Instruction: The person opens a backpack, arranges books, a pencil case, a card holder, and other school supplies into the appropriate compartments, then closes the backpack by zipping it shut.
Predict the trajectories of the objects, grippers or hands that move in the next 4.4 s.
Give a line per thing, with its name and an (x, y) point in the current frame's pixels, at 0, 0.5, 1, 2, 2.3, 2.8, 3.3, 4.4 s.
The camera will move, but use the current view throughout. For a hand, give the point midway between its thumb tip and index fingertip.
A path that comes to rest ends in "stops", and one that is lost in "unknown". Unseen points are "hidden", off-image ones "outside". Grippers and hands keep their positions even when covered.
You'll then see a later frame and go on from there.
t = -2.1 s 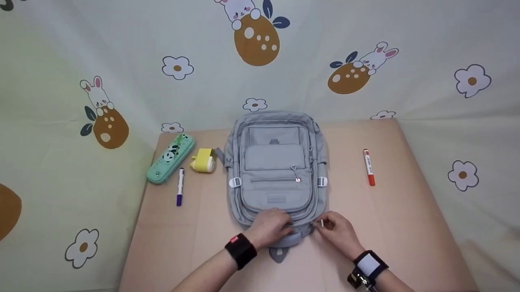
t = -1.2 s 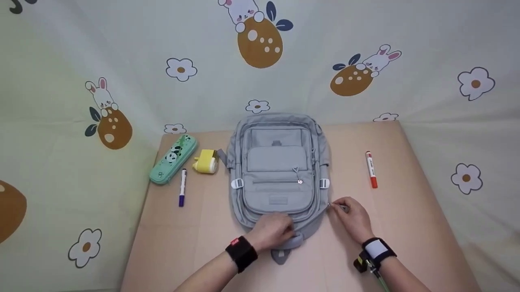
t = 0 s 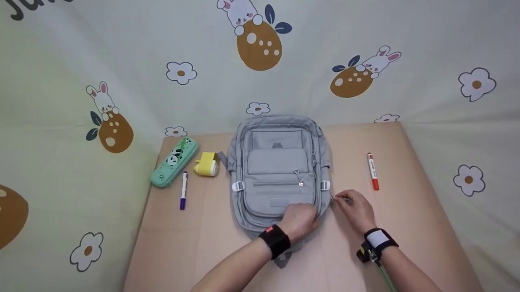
left hand: (310, 223) (310, 224) (311, 225) (313, 226) (311, 226) (297, 216) (284, 194) (312, 198)
right hand: (333, 201) (331, 182) (330, 177) (338, 177) (341, 176) (333, 173) (319, 168) (313, 167)

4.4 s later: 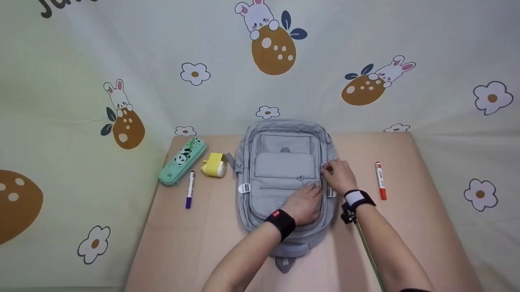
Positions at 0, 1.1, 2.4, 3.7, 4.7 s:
left hand: (318, 204) (317, 205) (303, 222) (283, 215) (282, 218)
right hand: (321, 173) (324, 185) (326, 193) (325, 206) (322, 226)

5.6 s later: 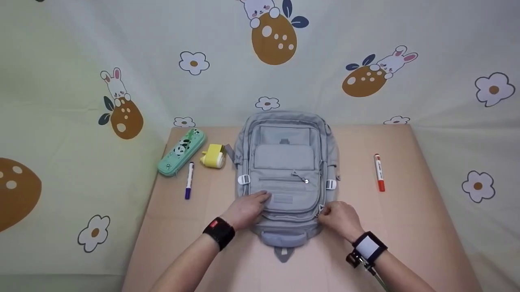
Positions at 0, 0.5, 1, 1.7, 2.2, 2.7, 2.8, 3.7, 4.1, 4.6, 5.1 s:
left hand: (261, 206) (260, 210) (254, 208) (248, 205) (251, 200) (252, 196) (253, 195) (257, 218) (259, 218) (255, 217) (246, 209)
right hand: (320, 221) (298, 226) (296, 225) (291, 225) (265, 220) (273, 220) (280, 221) (289, 220) stops

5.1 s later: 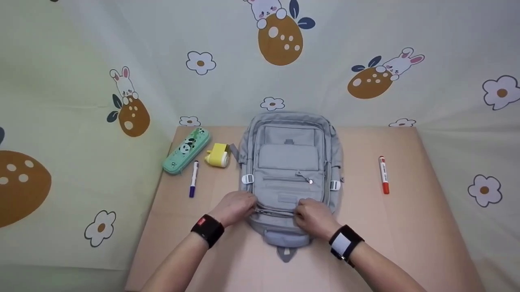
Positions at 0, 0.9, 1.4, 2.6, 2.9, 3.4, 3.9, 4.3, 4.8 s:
left hand: (250, 209) (249, 216) (248, 214) (240, 199) (240, 199) (239, 199) (241, 193) (242, 179) (243, 160)
right hand: (292, 219) (291, 220) (274, 221) (275, 217) (275, 218) (260, 216) stops

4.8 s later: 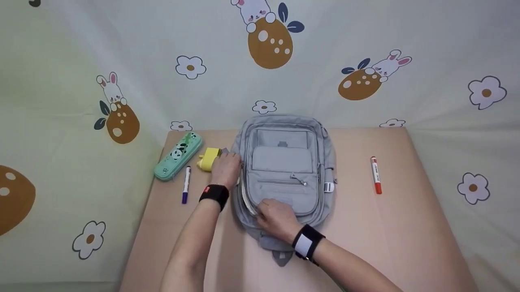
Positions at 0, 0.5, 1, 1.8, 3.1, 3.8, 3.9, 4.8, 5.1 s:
left hand: (236, 165) (249, 187) (254, 205) (251, 186) (239, 167) (208, 162) (208, 161) (214, 163) (212, 167)
right hand: (257, 218) (257, 217) (258, 216) (308, 199) (313, 167) stops

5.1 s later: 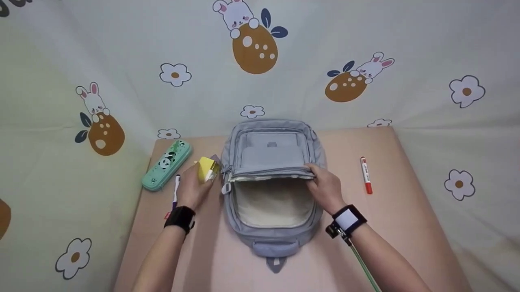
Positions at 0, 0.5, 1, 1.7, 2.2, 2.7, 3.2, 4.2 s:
yellow and white pencil sharpener: (208, 170) (218, 197) (279, 206) (301, 189) (300, 189) (300, 189) (295, 189) (295, 189)
left hand: (201, 175) (212, 202) (270, 210) (292, 192) (291, 181) (290, 193) (239, 200) (155, 188)

